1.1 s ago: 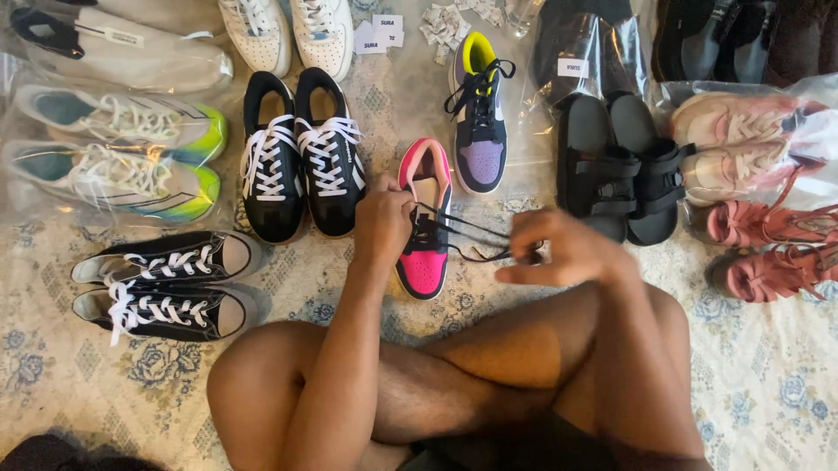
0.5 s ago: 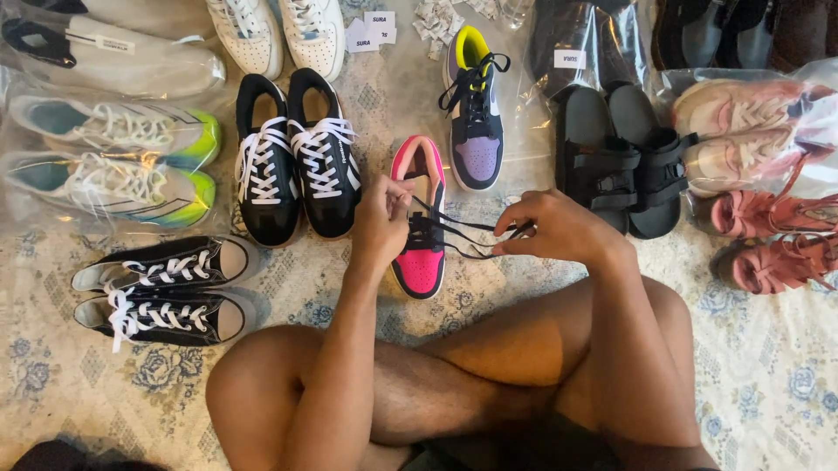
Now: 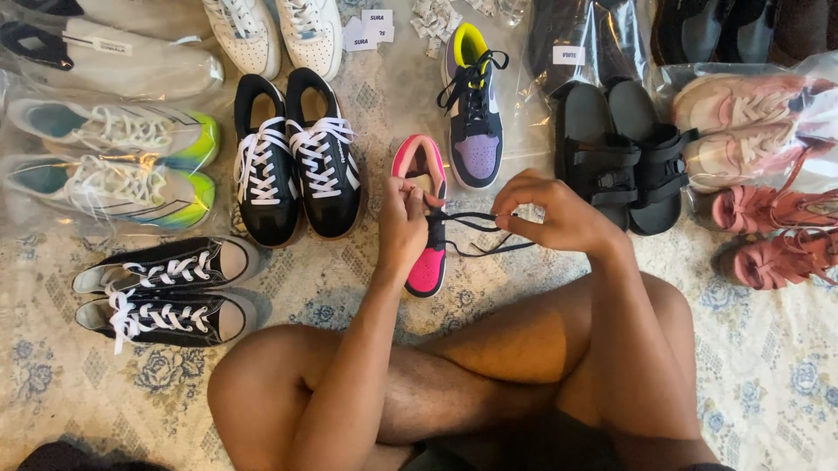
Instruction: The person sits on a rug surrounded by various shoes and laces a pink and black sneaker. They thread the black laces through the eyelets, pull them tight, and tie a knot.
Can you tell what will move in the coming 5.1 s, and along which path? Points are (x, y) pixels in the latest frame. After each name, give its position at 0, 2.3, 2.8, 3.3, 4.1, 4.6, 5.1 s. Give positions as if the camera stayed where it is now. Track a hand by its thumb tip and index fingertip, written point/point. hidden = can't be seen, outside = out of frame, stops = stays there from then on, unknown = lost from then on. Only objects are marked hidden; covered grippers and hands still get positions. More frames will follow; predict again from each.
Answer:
pink and black sneaker: (426, 220) (409, 222) (408, 224) (408, 225) (419, 224) stops
black shoelace: (465, 225) hidden hidden (379, 250) (440, 241) (447, 244) (448, 245)
right hand: (503, 226)/(503, 228) (449, 224)/(429, 198) (431, 215)/(421, 193) (433, 228)/(411, 200) (437, 210)/(428, 205) (430, 224)/(420, 220) (431, 215)/(422, 212)

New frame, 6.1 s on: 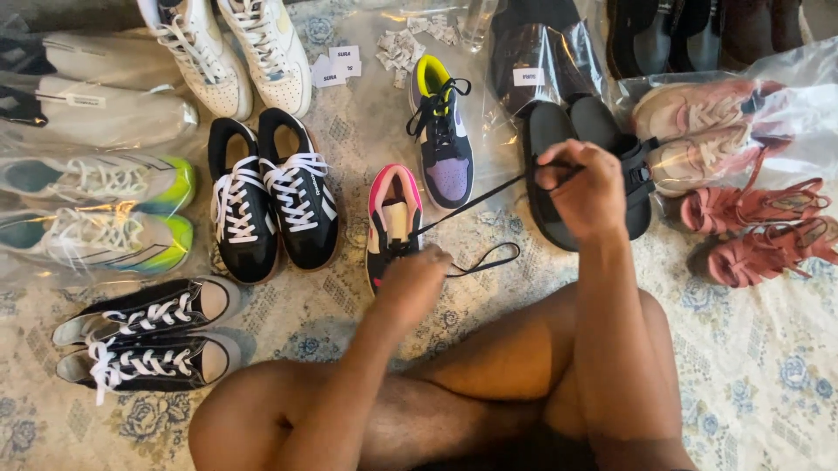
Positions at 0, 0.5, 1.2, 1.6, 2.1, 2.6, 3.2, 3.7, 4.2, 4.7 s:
black shoelace: (439, 225) (432, 260) (462, 245) (476, 269) (486, 305) (434, 278) (415, 262) (406, 261) stops
left hand: (436, 275)/(450, 260) (454, 281)/(452, 286) (426, 256)/(422, 254) (408, 274)/(406, 254) (384, 245)/(387, 223) (393, 215)/(388, 200) (398, 222)/(393, 210) (400, 238)/(399, 203) (407, 235)/(395, 210) (404, 237)/(394, 216)
right hand: (580, 145)/(568, 159) (497, 204)/(500, 169) (516, 214)/(525, 246) (689, 239)/(670, 278) (707, 269)/(672, 250) (461, 251)/(439, 219) (408, 254)/(402, 248) (419, 263)/(411, 260) (405, 250)/(400, 248) (413, 255)/(411, 252)

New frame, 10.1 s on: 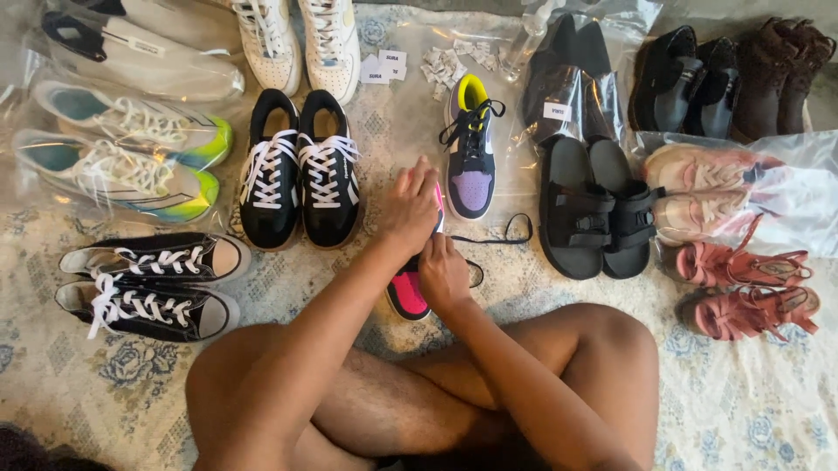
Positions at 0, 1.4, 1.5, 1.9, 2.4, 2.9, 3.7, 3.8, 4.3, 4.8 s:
pink and black sneaker: (415, 259) (411, 245) stops
black shoelace: (465, 239) (421, 245) (426, 242) (418, 249) (413, 250) (417, 249) (416, 248) (415, 248) (407, 253) (406, 252)
left hand: (434, 207)/(433, 192) (413, 246)/(410, 231) (410, 243)/(409, 237) (406, 242)/(407, 235) (409, 242)/(408, 235) (409, 238)/(404, 224) (421, 212)/(414, 201) (420, 211)/(416, 202) (418, 215)/(420, 210) (421, 214)/(430, 206)
right hand: (425, 255)/(426, 245) (421, 249)/(430, 228) (421, 246)/(438, 225) (431, 246)/(428, 245) (428, 244)/(426, 242) (431, 247)/(429, 238) (430, 246)/(426, 244) (427, 246)/(422, 243) (409, 245)/(415, 244) (416, 236)/(418, 240)

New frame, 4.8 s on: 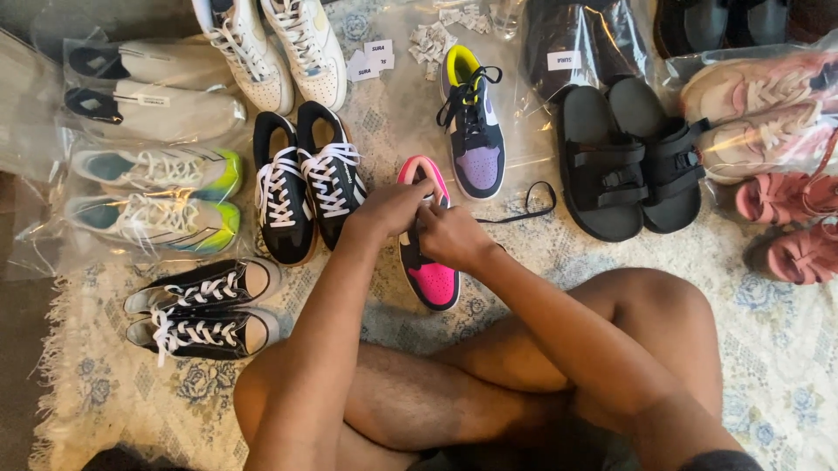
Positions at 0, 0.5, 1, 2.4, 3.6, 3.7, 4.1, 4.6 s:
black shoelace: (418, 246) (420, 242) (420, 239) (461, 225) (461, 226) (461, 226) (422, 244) (430, 247)
left hand: (419, 209)/(429, 197) (417, 209)/(423, 203) (414, 204)/(418, 208) (425, 204)/(418, 210) (420, 206)/(411, 214) (420, 206)/(411, 213) (423, 202)/(416, 197) (417, 209)/(428, 194)
right hand: (425, 229)/(428, 232) (428, 240)/(433, 232) (422, 234)/(432, 232) (422, 240)/(421, 239) (422, 237)/(422, 225) (422, 238)/(422, 226) (432, 229)/(434, 219) (432, 224)/(441, 195)

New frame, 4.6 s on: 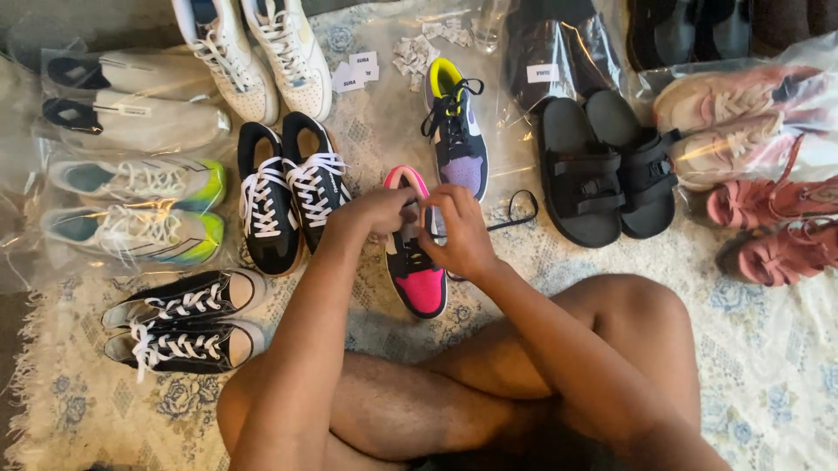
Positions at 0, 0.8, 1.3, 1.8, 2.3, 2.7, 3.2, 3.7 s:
left hand: (403, 217)/(413, 202) (396, 228)/(386, 183) (395, 243)/(392, 235) (402, 255)/(392, 228) (408, 266)/(398, 233) (405, 261)/(401, 251) stops
right hand: (417, 231)/(425, 202) (394, 240)/(398, 207) (398, 233)/(403, 221) (400, 235)/(402, 212) (421, 237)/(422, 223) (420, 231)/(431, 222) (416, 231)/(402, 231) (423, 228)/(415, 230)

